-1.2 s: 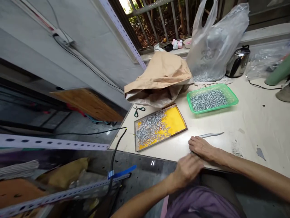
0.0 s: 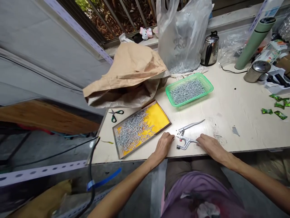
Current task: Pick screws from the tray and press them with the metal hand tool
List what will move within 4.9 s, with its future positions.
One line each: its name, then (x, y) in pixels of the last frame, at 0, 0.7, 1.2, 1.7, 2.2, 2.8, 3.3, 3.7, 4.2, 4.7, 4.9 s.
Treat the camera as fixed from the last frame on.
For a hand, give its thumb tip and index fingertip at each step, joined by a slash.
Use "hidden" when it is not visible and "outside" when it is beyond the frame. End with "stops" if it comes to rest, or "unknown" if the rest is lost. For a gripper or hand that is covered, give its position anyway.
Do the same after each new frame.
silver metal press pliers: (186, 136) (186, 136) (187, 137) (187, 138) (187, 140) (196, 137) (186, 133) (181, 137) (182, 140) (183, 137) (184, 136)
left hand: (172, 138)/(174, 139) (181, 140)/(178, 143) (179, 144)/(178, 147) (179, 146)/(179, 149) (179, 143)/(178, 143) (194, 143)/(193, 134) (194, 142)/(197, 134) (205, 154)/(205, 141) (151, 126)/(152, 127) (154, 126)/(154, 128) (171, 134)/(171, 135)
right hand: (198, 141)/(198, 144) (198, 143)/(199, 145) (197, 145)/(196, 143) (196, 146)/(191, 126) (197, 143)/(194, 134) (200, 139)/(198, 136) (199, 136)/(197, 128) (186, 126)/(185, 127) (172, 123)/(170, 125) (187, 135)/(187, 137) (197, 143)/(196, 143)

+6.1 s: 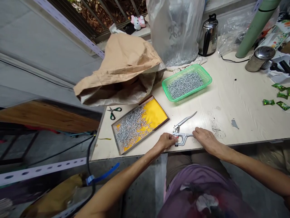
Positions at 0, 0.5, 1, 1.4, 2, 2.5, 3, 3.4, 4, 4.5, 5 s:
silver metal press pliers: (183, 132) (183, 132) (185, 132) (191, 132) (189, 130) (181, 131) (178, 132) (178, 132) (182, 131) stops
left hand: (178, 139)/(176, 143) (178, 140)/(175, 144) (182, 138)/(181, 133) (190, 138)/(191, 125) (191, 134)/(191, 123) (205, 149)/(203, 134) (170, 144)/(173, 141) (150, 121)/(151, 125) (178, 135)/(174, 140) (179, 139)/(175, 143) (180, 142)/(174, 146)
right hand: (198, 136)/(194, 137) (194, 137)/(189, 119) (195, 134)/(190, 125) (196, 137)/(194, 126) (195, 132)/(192, 123) (189, 116)/(189, 117) (169, 136)/(170, 136) (175, 87)/(172, 82) (197, 135)/(196, 137) (198, 135)/(196, 138) (192, 139)/(186, 118)

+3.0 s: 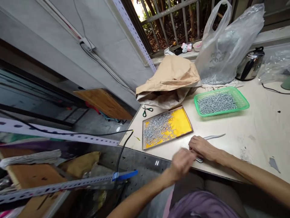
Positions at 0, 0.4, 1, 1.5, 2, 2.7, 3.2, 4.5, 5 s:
silver metal press pliers: (202, 148) (203, 149) (204, 149) (205, 149) (205, 151) (216, 153) (216, 148) (203, 147) (203, 147)
left hand: (193, 159)/(196, 156) (174, 128)/(174, 132) (199, 152)/(193, 155) (200, 157)/(193, 159) (199, 160)/(192, 161) (212, 159)/(216, 145) (212, 148)/(212, 149) (172, 125)/(173, 125) (177, 128)/(179, 129)
right hand: (190, 149)/(190, 150) (211, 106)/(209, 101) (220, 159)/(219, 162) (221, 160)/(218, 162) (214, 162)/(210, 137) (218, 162)/(215, 147) (218, 148)/(218, 150) (197, 126)/(194, 126) (213, 146)/(209, 144)

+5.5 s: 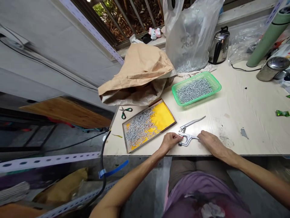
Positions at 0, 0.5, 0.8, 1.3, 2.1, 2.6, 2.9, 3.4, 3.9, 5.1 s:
silver metal press pliers: (188, 133) (188, 134) (188, 134) (188, 134) (199, 135) (189, 136) (186, 137) (181, 141) (185, 139) (188, 137)
left hand: (183, 137)/(181, 140) (184, 140)/(180, 144) (184, 140)/(179, 144) (180, 137)/(177, 142) (198, 139)/(196, 138) (203, 151)/(204, 141) (209, 157)/(209, 144) (200, 152)/(203, 143) (152, 113)/(153, 115) (182, 139)/(179, 141)
right hand: (200, 138)/(200, 142) (201, 139)/(199, 141) (198, 143)/(194, 123) (198, 139)/(196, 129) (201, 135)/(201, 138) (205, 131)/(202, 129) (195, 125)/(194, 125) (172, 123)/(173, 126) (192, 111)/(189, 110) (202, 145)/(199, 145)

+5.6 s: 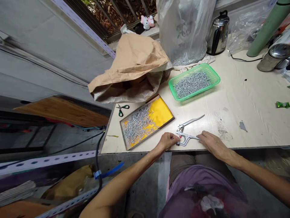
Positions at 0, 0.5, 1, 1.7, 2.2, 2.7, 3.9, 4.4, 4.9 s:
silver metal press pliers: (186, 133) (185, 133) (187, 134) (197, 133) (188, 129) (187, 129) (188, 131) stops
left hand: (181, 138)/(178, 142) (182, 141)/(178, 144) (183, 139)/(181, 135) (196, 136)/(194, 132) (199, 140)/(201, 132) (198, 144)/(204, 140) (167, 120)/(167, 121) (186, 137)/(183, 139) (187, 141)/(184, 144)
right hand: (201, 139)/(198, 140) (197, 142)/(192, 121) (197, 138)/(193, 129) (200, 133)/(200, 134) (201, 125)/(200, 123) unknown

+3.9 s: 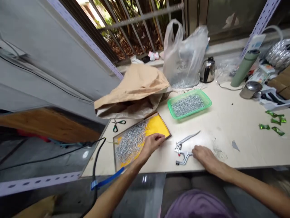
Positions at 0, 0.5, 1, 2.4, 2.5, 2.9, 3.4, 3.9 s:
silver metal press pliers: (184, 150) (185, 150) (186, 152) (186, 154) (185, 154) (193, 153) (195, 151) (193, 149)
left hand: (164, 138)/(164, 139) (182, 157)/(179, 158) (183, 161)/(180, 164) (179, 163)/(178, 168) (178, 163)/(177, 166) (192, 160)/(194, 145) (193, 155)/(192, 150) (193, 156)/(196, 146)
right hand: (197, 156)/(193, 157) (197, 155)/(194, 156) (195, 159)/(192, 150) (195, 159)/(192, 144) (195, 158)/(192, 147) (197, 161)/(192, 143) (197, 151)/(197, 151) (198, 151)/(196, 143)

